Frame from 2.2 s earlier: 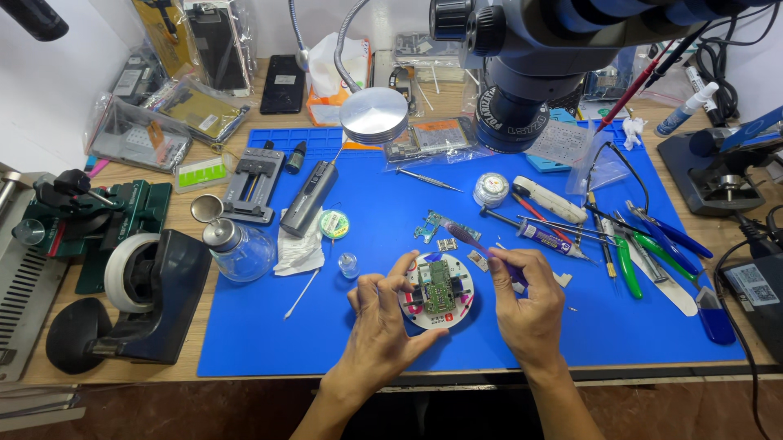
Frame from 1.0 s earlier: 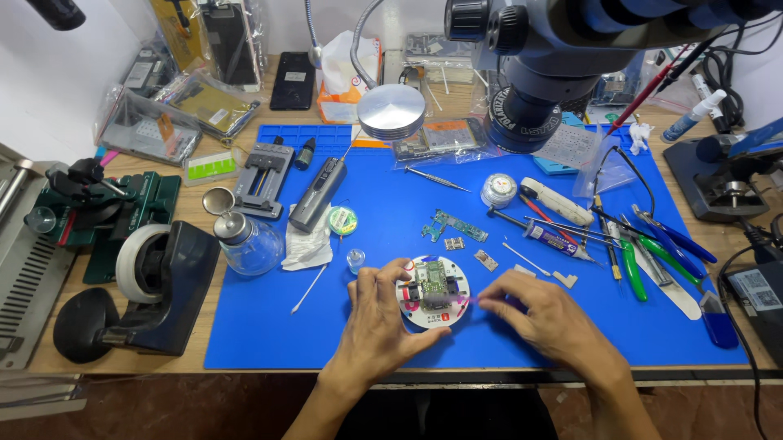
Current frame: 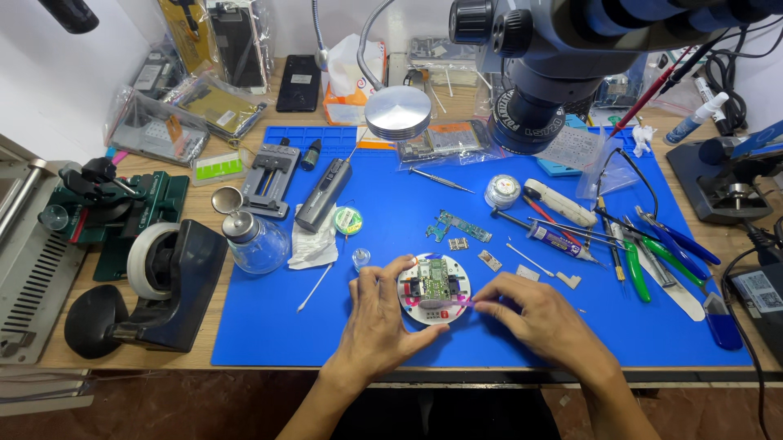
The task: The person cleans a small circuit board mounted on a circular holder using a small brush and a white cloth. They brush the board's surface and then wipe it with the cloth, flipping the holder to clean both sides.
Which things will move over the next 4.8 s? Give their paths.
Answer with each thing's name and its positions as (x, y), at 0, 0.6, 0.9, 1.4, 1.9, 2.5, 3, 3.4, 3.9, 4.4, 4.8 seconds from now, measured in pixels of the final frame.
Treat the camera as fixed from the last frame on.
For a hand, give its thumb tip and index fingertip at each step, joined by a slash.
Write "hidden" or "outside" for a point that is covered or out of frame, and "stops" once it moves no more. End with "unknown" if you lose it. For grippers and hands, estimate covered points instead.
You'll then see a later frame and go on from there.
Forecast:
purple toothbrush: (480, 303) (498, 265) (491, 272) (498, 265) (514, 279) (522, 286) (474, 321) (463, 318) (472, 321) (455, 320) (450, 337)
small clear dropper bottle: (361, 259) (361, 259) (361, 259) (361, 263) (406, 280) (409, 279) (407, 278) (409, 277) (407, 276) (376, 261) (375, 268)
left hand: (445, 332)/(410, 262) (444, 333)/(411, 259) (449, 320)/(401, 267) (369, 272)/(357, 250) (382, 289)/(406, 266) (387, 287)/(414, 267) (384, 287)/(410, 265) (388, 288)/(412, 266) (390, 284)/(411, 263) (386, 273)/(383, 246) (390, 277)/(382, 255)
right hand: (477, 311)/(476, 307) (500, 271)/(495, 267) (489, 281)/(490, 272) (500, 276)/(499, 265) (516, 289)/(517, 277) (525, 298)/(528, 284) (475, 342)/(472, 320) (462, 338)/(468, 328) (477, 347)/(478, 330) (453, 338)/(460, 331) (452, 357)/(460, 350)

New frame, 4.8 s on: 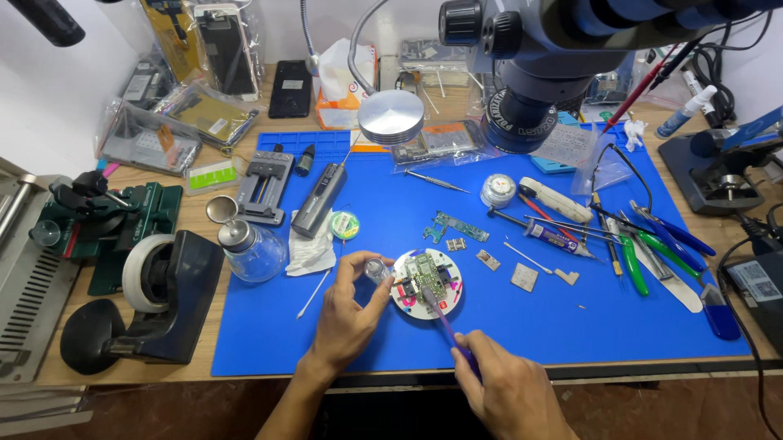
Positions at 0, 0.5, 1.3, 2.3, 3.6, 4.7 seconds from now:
purple toothbrush: (451, 339) (455, 333) (458, 327) (454, 318) (463, 320) (462, 328)
left hand: (389, 281)/(380, 260) (388, 283)/(381, 259) (376, 277)/(368, 253) (379, 278)/(373, 254) (379, 279)/(371, 254) (374, 278)/(365, 252)
right hand: (454, 359)/(462, 351) (457, 352)/(465, 346) (461, 349)/(470, 343) (452, 339)/(456, 330) (462, 344)/(467, 336) (463, 355)/(471, 345)

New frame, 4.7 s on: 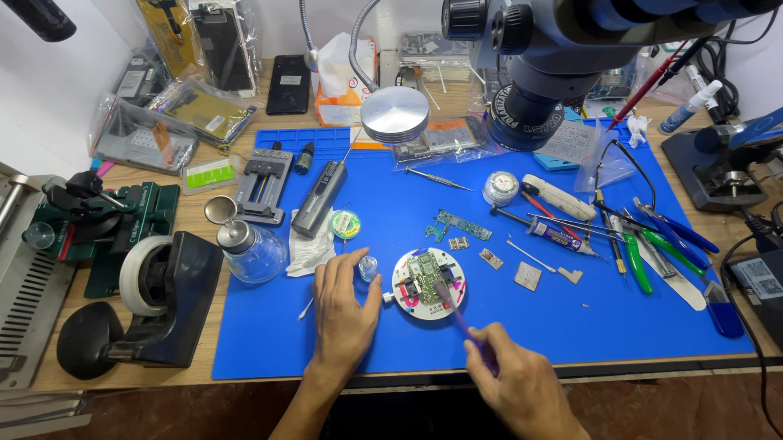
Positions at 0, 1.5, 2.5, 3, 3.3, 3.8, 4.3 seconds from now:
purple toothbrush: (465, 328) (458, 319) (518, 307) (478, 309) (472, 314) (481, 310) (490, 300)
round white circuit board holder: (428, 285) (428, 285) (429, 296) stops
small green circuit board: (427, 279) (427, 279) (429, 292) (427, 295) stops
left hand: (376, 277)/(367, 251) (376, 297)/(372, 287) (452, 334)/(404, 262) (459, 331)/(402, 264) (449, 336)/(405, 263) stops
right hand: (466, 355)/(475, 344) (457, 340)/(464, 329) (524, 324)/(517, 308) (475, 319)/(476, 311) (475, 327)/(474, 314) (480, 322)/(480, 310) (491, 312)/(490, 303)

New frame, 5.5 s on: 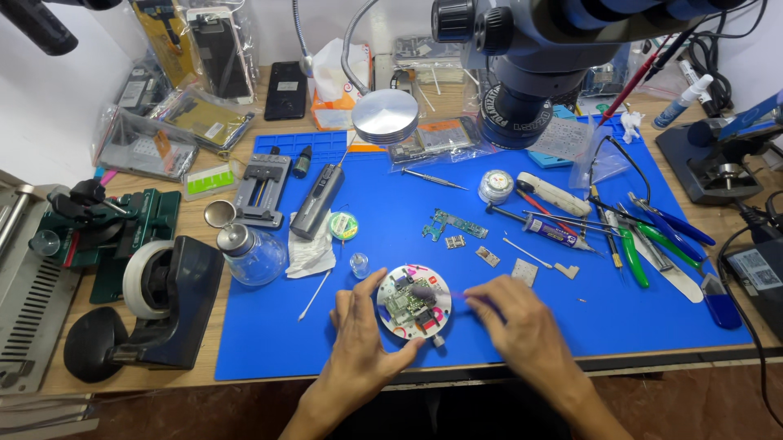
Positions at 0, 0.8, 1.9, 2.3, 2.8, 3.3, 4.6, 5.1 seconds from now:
purple toothbrush: (470, 297) (489, 286) (487, 261) (472, 279) (548, 255) (543, 252) (559, 261) (559, 261)
white wiping cloth: hidden hidden hidden hidden hidden (323, 64) (466, 281) (418, 263)
left hand: (421, 341)/(385, 272) (438, 338)/(399, 264) (445, 325)/(385, 291) (443, 326)/(390, 288) (450, 330)/(392, 276) (327, 167)/(331, 147) (422, 314)/(402, 281) (440, 326)/(389, 270)
right hand: (468, 308)/(466, 297) (479, 299)/(488, 272) (475, 276)/(468, 250) (471, 285)/(472, 277) (550, 262)/(553, 247) (545, 259)/(543, 250) (478, 273)/(475, 253) (398, 260)/(395, 254)

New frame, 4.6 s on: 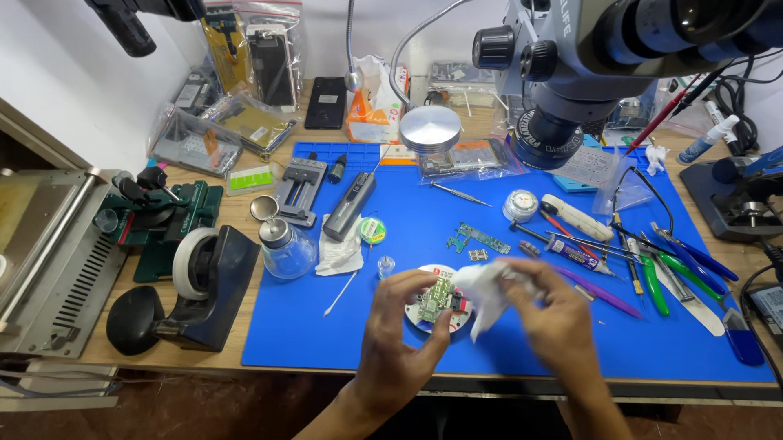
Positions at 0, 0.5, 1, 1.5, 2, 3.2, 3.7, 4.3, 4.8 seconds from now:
small green circuit board: (434, 299) (433, 304) (436, 301) (434, 300) (436, 299) (442, 299) (445, 298) (447, 292) (433, 235)
white wiping cloth: (487, 293) (440, 273) (452, 277) (448, 263) (471, 295) (497, 336) (502, 315) (504, 318) hidden
left hand: (449, 315)/(434, 281) (460, 334)/(416, 274) (457, 331)/(419, 281) (457, 332)/(421, 284) (459, 332)/(424, 286) (462, 341)/(422, 278) (444, 327)/(449, 263) (449, 317)/(467, 260) (424, 247)/(440, 215)
right hand: (502, 284)/(500, 265) (424, 267)/(421, 261) (430, 270)/(439, 263) (437, 256)/(448, 254) (448, 272)/(453, 271) (487, 321)/(487, 316) (484, 314)/(487, 290) stops

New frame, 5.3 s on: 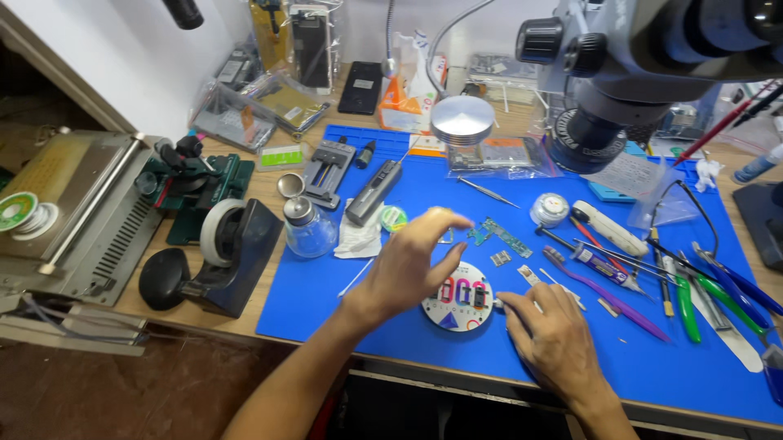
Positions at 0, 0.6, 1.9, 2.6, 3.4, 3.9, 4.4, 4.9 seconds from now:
white wiping cloth: hidden (340, 241) (298, 229) (345, 209) (454, 304) (462, 290) (474, 314) (484, 336)
left hand: (463, 244)/(471, 228) (302, 251)/(282, 235) (310, 251)/(281, 220) (296, 252)/(274, 228) (446, 332)/(421, 274) (453, 332)/(421, 273) (449, 334)/(424, 274) (448, 337)/(427, 277)
right hand: (505, 309)/(501, 295) (342, 243)/(324, 221) (308, 208)/(299, 214) (359, 204)/(340, 192) (455, 317)/(454, 307) (463, 279)/(459, 270) (465, 303)/(464, 294) (478, 341)/(476, 310)

